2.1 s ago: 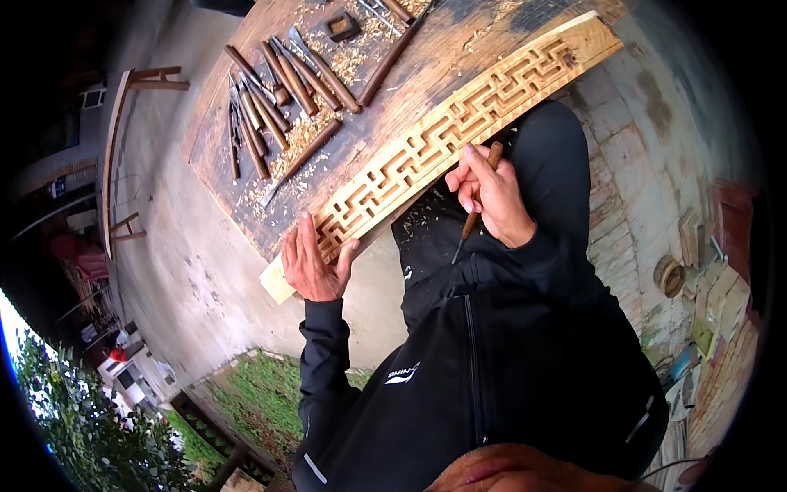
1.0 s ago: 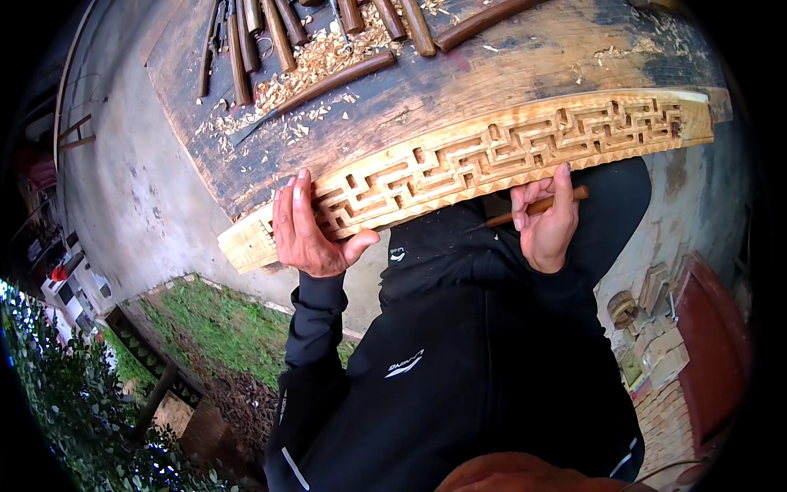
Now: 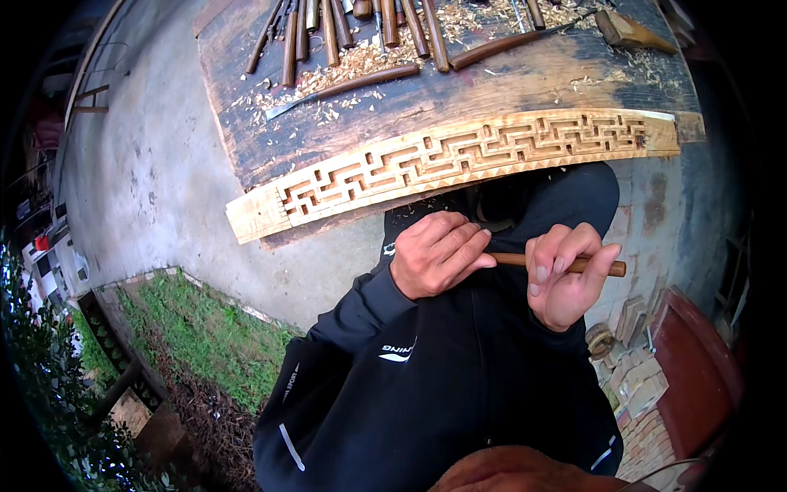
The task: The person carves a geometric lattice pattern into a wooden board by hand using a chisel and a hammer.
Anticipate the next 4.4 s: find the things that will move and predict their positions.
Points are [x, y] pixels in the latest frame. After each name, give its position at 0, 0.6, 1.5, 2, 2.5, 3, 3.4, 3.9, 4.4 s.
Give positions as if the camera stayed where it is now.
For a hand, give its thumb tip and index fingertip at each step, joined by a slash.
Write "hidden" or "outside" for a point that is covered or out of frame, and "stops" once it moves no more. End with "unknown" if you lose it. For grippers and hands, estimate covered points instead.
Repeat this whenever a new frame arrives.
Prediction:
long wooden board with carved lattice pattern: [433, 157] [433, 157] [489, 134] [445, 149] [491, 149] [466, 147] stops
narrow chisel with long brown wooden handle: [541, 261] [544, 278] [595, 330] [644, 208] [649, 150] [629, 97] outside [656, 113] [609, 176]
left hand: [495, 261]/[485, 234] [482, 253]/[474, 231] [441, 182]/[412, 122] [394, 197]/[360, 146] [395, 201]/[356, 150] [537, 203]/[546, 172] [552, 206]/[564, 189] [560, 219]/[582, 148] [559, 237]/[570, 137]
right hand: [624, 248]/[562, 266] [591, 293]/[539, 271] [625, 389]/[572, 300] [635, 175]/[637, 157] [683, 154]/[647, 129] [631, 85]/[611, 76] outside [680, 107]/[642, 87] [696, 246]/[629, 204]

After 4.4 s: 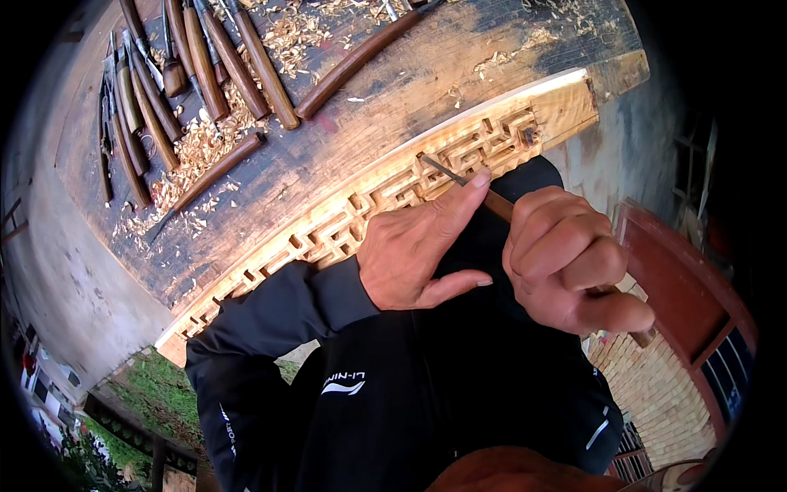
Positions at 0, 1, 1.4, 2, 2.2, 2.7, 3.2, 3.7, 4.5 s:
narrow chisel with long brown wooden handle: [535, 230] [536, 222] [528, 213] [535, 251] [530, 245] [534, 238] [520, 256] [519, 247] [514, 246]
left hand: [481, 284]/[478, 174] [488, 276]/[475, 164] [483, 267]/[459, 156] [478, 262]/[482, 174] [477, 261]/[476, 171] [474, 258]/[466, 162] [470, 259]/[474, 173] [467, 258]/[467, 170] [468, 260]/[461, 165]
right hand: [643, 344]/[561, 285] [650, 308]/[562, 268] [632, 293]/[539, 259] [623, 309]/[545, 283] [623, 307]/[542, 278] [619, 290]/[533, 268] [589, 321]/[521, 286] [580, 306]/[515, 278] [586, 318]/[516, 278]

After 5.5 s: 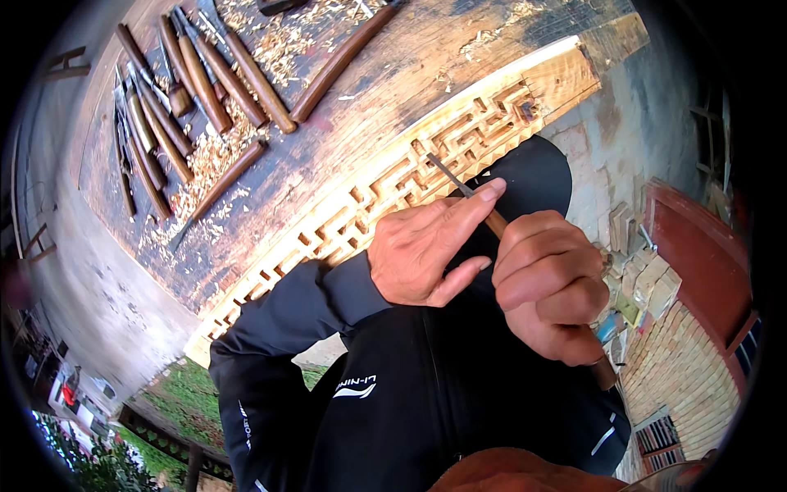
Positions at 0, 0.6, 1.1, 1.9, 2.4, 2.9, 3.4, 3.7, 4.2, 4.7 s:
narrow chisel with long brown wooden handle: [526, 258] [516, 257] [506, 245] [500, 240] [500, 246] [498, 242] [501, 241] [502, 240] [530, 253] [549, 216]
left hand: [482, 251]/[492, 183] [478, 243]/[483, 184] [478, 233]/[477, 174] [478, 235]/[477, 187] [474, 242]/[480, 195] [484, 242]/[470, 188] [473, 239]/[475, 187] [470, 232]/[473, 183] [481, 251]/[498, 189] [480, 252]/[477, 168]
right hand: [588, 372]/[537, 303] [568, 360]/[518, 293] [550, 327]/[508, 276] [546, 319]/[502, 276] [539, 348]/[507, 293] [532, 319]/[504, 277] [553, 320]/[505, 279] [562, 298]/[508, 274] [618, 351]/[555, 305] [669, 309]/[570, 258]

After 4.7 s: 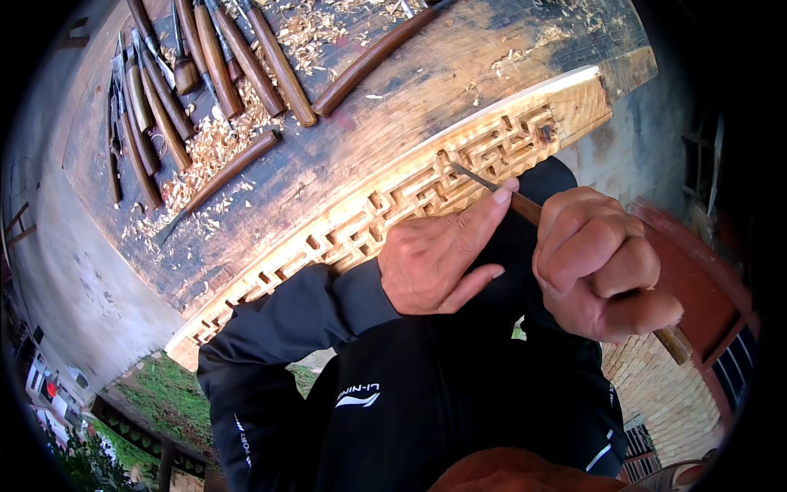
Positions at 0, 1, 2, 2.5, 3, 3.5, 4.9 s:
narrow chisel with long brown wooden handle: [571, 241] [523, 265] [530, 308] [605, 259] [551, 247] [532, 252] [514, 259]
left hand: [489, 267]/[503, 187] [480, 249]/[502, 197] [470, 257]/[496, 237] [484, 263]/[503, 233] [489, 252]/[498, 184] [487, 247]/[496, 196] [474, 240]/[492, 208]
right hand: [672, 332]/[590, 284] [558, 353]/[519, 296] [600, 393]/[547, 355] [703, 347]/[642, 316] [639, 338]/[567, 290] [608, 346]/[546, 295] [536, 279]/[518, 239]

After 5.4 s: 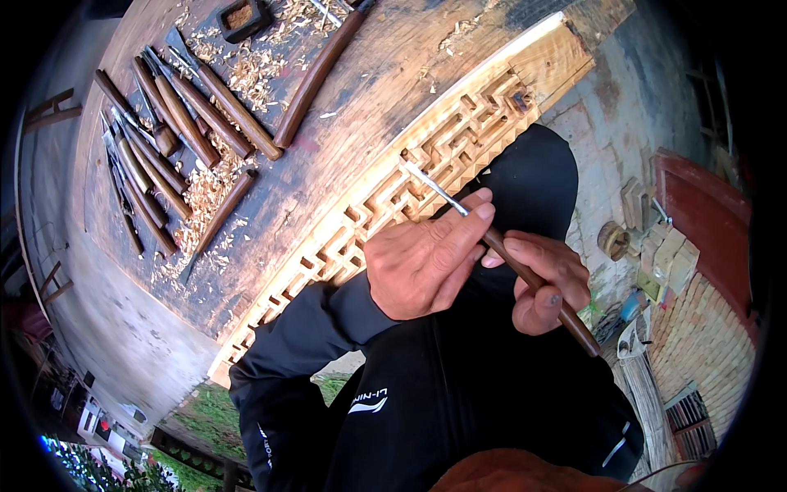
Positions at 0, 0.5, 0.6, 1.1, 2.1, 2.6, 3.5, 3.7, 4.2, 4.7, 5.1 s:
narrow chisel with long brown wooden handle: [507, 253] [541, 249] [540, 247] [521, 248] [529, 248] [564, 227] [539, 198] [531, 206] stops
left hand: [470, 240]/[481, 197] [483, 259]/[478, 182] [484, 261]/[475, 178] [479, 253]/[473, 182] [476, 262]/[488, 201] [486, 272]/[491, 201] [486, 259]/[470, 173] [485, 260]/[467, 173] [485, 258]/[463, 174] [483, 264]/[457, 175] [484, 261]/[467, 179]
right hand: [542, 285]/[516, 231] [520, 258]/[522, 209] [509, 249]/[517, 205] [516, 258]/[510, 210] [550, 274]/[539, 233] [642, 294]/[612, 238] [663, 267]/[568, 251] [601, 256]/[552, 254] [634, 256]/[548, 257] [623, 235]/[529, 251] [568, 299]/[549, 271]

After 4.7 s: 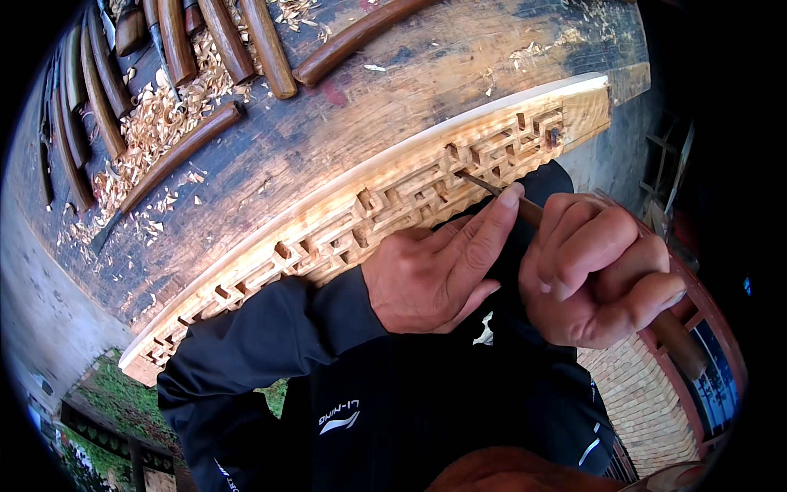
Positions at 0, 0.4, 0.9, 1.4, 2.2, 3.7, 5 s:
narrow chisel with long brown wooden handle: [582, 252] [585, 252] [591, 255] [570, 266] [581, 265] [565, 283] [574, 278]
right hand: [678, 309]/[599, 298] [646, 345]/[611, 316] [664, 317]/[613, 312] [622, 361]/[576, 323] [667, 337]/[598, 307] [629, 356]/[565, 309] [645, 361]/[582, 314]

